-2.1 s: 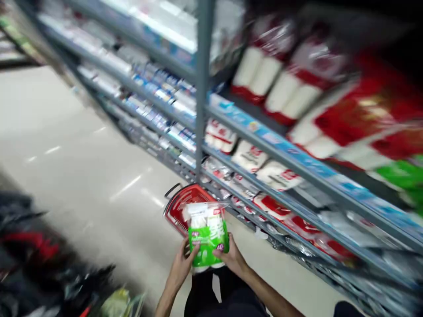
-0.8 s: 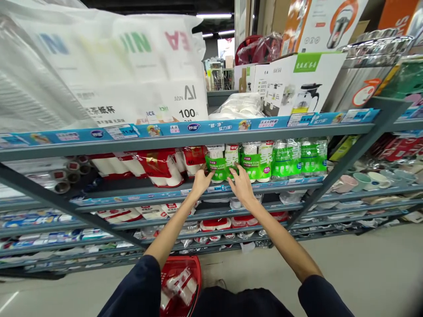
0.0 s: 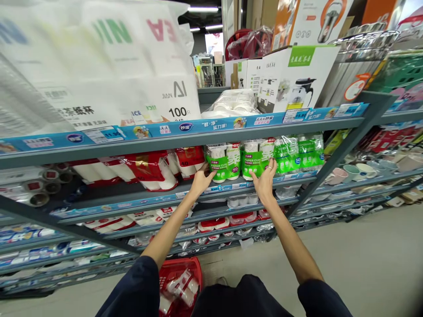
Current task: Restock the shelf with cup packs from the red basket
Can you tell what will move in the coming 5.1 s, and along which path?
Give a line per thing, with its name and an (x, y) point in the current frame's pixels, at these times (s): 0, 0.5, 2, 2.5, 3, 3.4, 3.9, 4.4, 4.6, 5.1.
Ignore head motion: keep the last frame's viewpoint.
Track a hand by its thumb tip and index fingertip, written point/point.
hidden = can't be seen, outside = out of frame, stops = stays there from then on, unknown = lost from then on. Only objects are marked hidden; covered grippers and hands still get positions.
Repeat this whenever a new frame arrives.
white cup pack with red stripe: hidden hidden hidden (187, 287) (187, 287) (184, 282) (168, 292) (134, 283) (141, 277) (150, 262)
left hand: (216, 171)/(215, 163) (213, 173)/(211, 165) (206, 188)/(206, 189) unknown
right hand: (251, 169)/(270, 158) (253, 172)/(271, 159) (218, 186)/(218, 188) (197, 266)/(199, 264) (180, 301)/(184, 299) (158, 315)/(167, 295) (150, 303)/(157, 301) outside/(120, 294) outside/(128, 294) outside/(149, 280)

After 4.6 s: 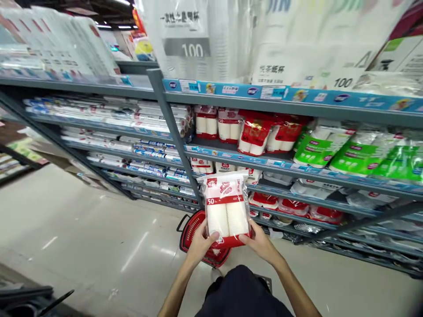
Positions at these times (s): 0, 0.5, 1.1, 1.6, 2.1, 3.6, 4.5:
white cup pack with red stripe: (227, 210) (243, 202) (206, 127) (204, 128) (199, 125) (191, 122) (191, 122)
left hand: (218, 232)/(217, 216) (239, 224)/(232, 204) (195, 142)/(194, 131) (195, 140)/(191, 129) (191, 144)/(187, 133) (185, 146)/(187, 148) (187, 146)/(189, 145)
right hand: (239, 236)/(237, 213) (263, 227)/(259, 210) (209, 143)/(217, 131) (210, 142)/(215, 136) (212, 143)/(219, 137) (199, 148)/(198, 149) (200, 149)/(199, 150)

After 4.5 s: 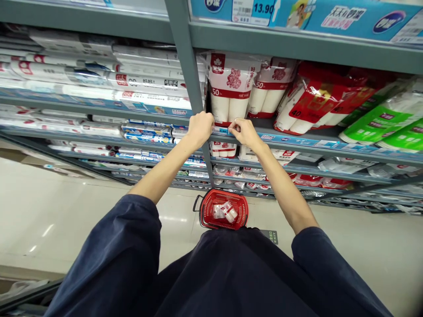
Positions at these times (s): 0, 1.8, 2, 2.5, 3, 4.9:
white cup pack with red stripe: (229, 212) hidden (225, 203) (223, 192) (256, 170) (271, 93)
left hand: (211, 127)/(211, 125) (204, 235)/(205, 240) (208, 213)/(209, 215) (210, 194)/(216, 185) (239, 179)/(233, 158) (256, 120)/(246, 112)

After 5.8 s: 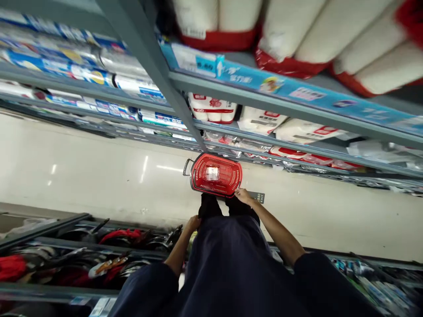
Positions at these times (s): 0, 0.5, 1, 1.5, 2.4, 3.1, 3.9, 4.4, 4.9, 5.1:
red cup pack with gold label: (212, 173) (212, 173) (211, 174) (214, 203) (356, 263) hidden outside outside stops
right hand: (231, 189)/(232, 190) (215, 181)/(217, 181) (211, 179)/(211, 178) (223, 201)/(218, 206) (375, 292)/(356, 244) outside outside outside outside outside

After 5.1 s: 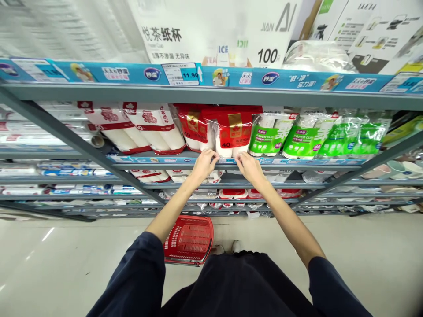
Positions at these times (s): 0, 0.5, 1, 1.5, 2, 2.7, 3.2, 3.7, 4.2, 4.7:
red cup pack with gold label: (233, 131) (233, 131) (233, 131) (233, 131) (233, 133) (237, 135) stops
left hand: (218, 158)/(218, 160) (171, 125)/(162, 113) (172, 122)/(164, 101) (170, 122)/(165, 105) (211, 135)/(206, 110) (205, 135)/(206, 118) (217, 131)/(216, 115) (271, 125)/(266, 113) (256, 133)/(253, 115) (254, 135)/(252, 116)
right hand: (236, 160)/(236, 161) (184, 126)/(184, 114) (200, 126)/(192, 114) (197, 131)/(189, 115) (231, 140)/(232, 113) (232, 139)/(235, 118) (292, 131)/(289, 119) (282, 131)/(284, 111) (301, 121)/(288, 117) (307, 119)/(289, 114)

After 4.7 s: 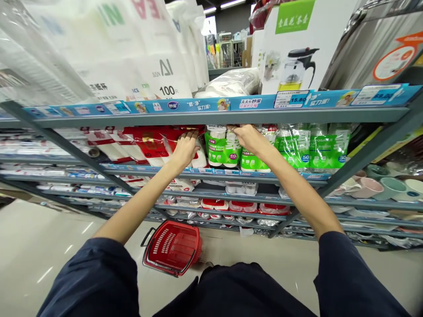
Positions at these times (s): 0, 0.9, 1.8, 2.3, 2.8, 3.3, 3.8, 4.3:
white cup pack with red stripe: (129, 145) (129, 145) (129, 145) (128, 145) (126, 145) (121, 146) (120, 145) (125, 146)
left hand: (198, 147)/(198, 131) (192, 145)/(186, 127) (95, 151)/(95, 143) (110, 143)/(103, 128) (110, 145)/(110, 128) (102, 148)/(101, 130) (117, 147)/(114, 129) (127, 142)/(130, 128)
right hand: (237, 133)/(225, 128) (253, 141)/(247, 134) (118, 158)/(114, 149) unknown

